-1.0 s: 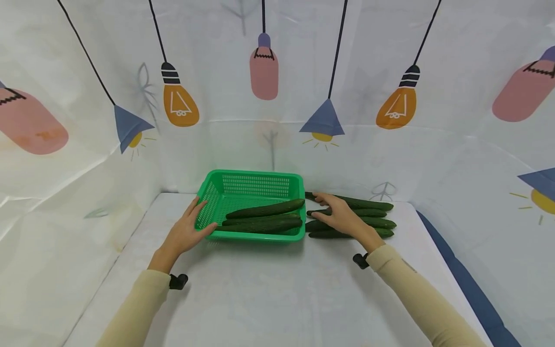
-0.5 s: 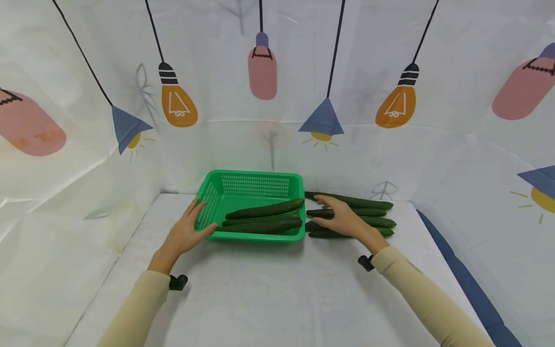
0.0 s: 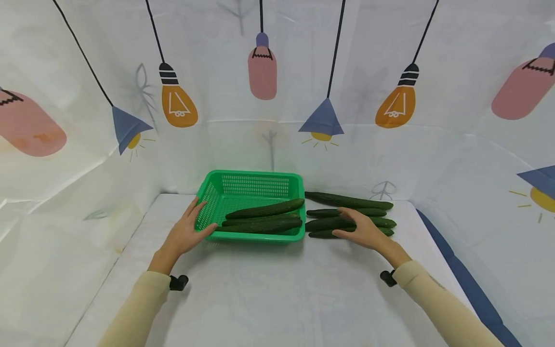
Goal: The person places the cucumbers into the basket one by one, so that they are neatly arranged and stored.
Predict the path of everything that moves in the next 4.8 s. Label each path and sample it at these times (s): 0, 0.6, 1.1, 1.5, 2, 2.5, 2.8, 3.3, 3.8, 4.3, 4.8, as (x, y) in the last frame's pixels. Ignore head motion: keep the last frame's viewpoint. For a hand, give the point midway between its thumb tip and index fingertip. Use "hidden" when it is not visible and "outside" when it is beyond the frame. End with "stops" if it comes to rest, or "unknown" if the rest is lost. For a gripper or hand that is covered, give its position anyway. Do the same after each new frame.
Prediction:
dark green cucumber: (350, 233) (350, 233) (350, 232) (350, 236) (349, 238) (348, 238) (346, 238) (343, 230) (344, 216) (344, 204) (346, 197)
right hand: (338, 222) (362, 232) (372, 232) (373, 234) (369, 240) (368, 240) (365, 241) (361, 234) (363, 221) (361, 210) (365, 204)

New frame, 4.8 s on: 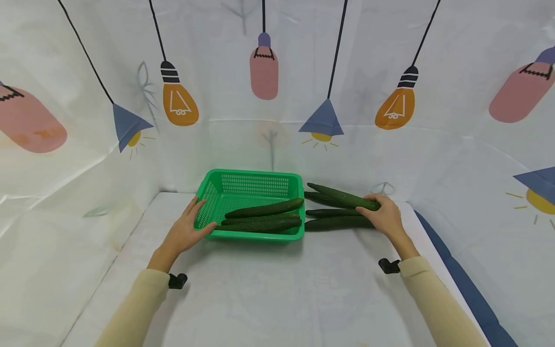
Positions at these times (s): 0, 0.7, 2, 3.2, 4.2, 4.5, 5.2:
dark green cucumber: (345, 197) (329, 197) (285, 211) (265, 211) (260, 216) stops
right hand: (364, 204) (349, 202) (306, 212) (284, 211) (280, 211) (285, 208) (287, 212)

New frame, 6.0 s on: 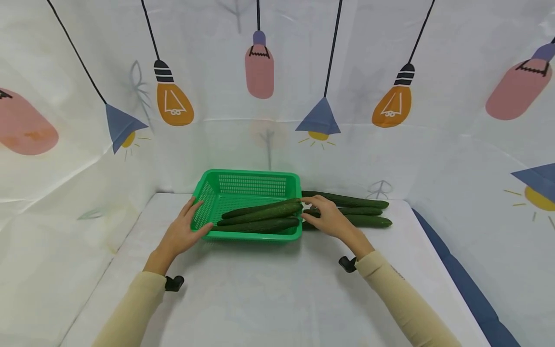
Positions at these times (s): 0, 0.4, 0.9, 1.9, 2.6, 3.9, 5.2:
dark green cucumber: (348, 221) (348, 221) (348, 221) (346, 226) (346, 239) (352, 233) (348, 195)
right hand: (303, 210) (330, 220) (356, 220) (362, 227) (365, 239) (377, 239) (373, 203)

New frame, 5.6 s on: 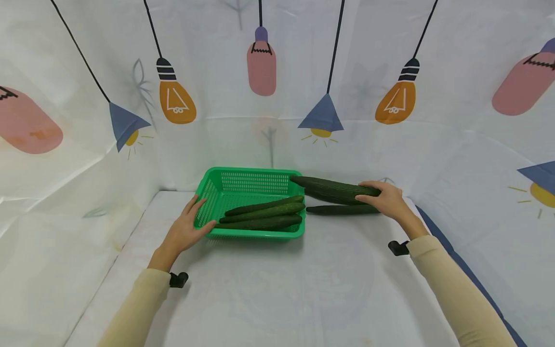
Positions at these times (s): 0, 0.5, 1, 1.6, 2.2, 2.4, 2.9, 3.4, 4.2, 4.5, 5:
dark green cucumber: (336, 188) (315, 188) (298, 186) (283, 188) (276, 191) (274, 192) (273, 194) stops
right hand: (361, 191) (339, 189) (320, 186) (303, 185) (293, 187) (289, 189) (286, 191) (294, 188) stops

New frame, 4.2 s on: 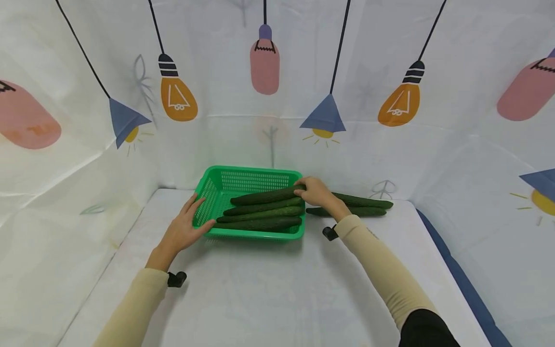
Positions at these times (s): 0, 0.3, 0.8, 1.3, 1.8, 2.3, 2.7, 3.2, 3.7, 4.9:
right hand: (294, 190) (293, 189) (293, 188) (292, 190) (290, 190) (292, 190) (307, 189) (330, 212) (359, 211) (366, 218)

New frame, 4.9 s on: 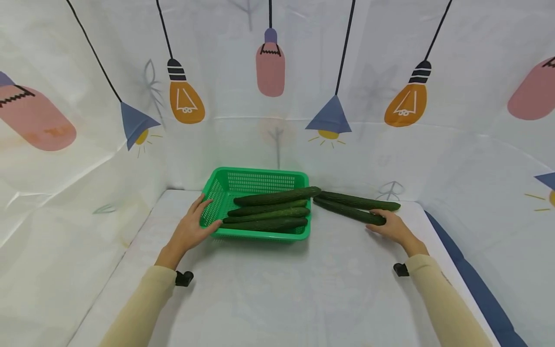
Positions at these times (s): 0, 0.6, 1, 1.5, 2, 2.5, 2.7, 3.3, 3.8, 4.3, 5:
dark green cucumber: (350, 211) (351, 212) (351, 212) (353, 208) (359, 203) (358, 193) (354, 191) (338, 186) (321, 190) (308, 192) (289, 196)
right hand: (372, 220) (373, 220) (373, 220) (377, 217) (380, 214) (380, 206) (377, 203) (362, 195) (346, 197) (332, 197) (310, 197)

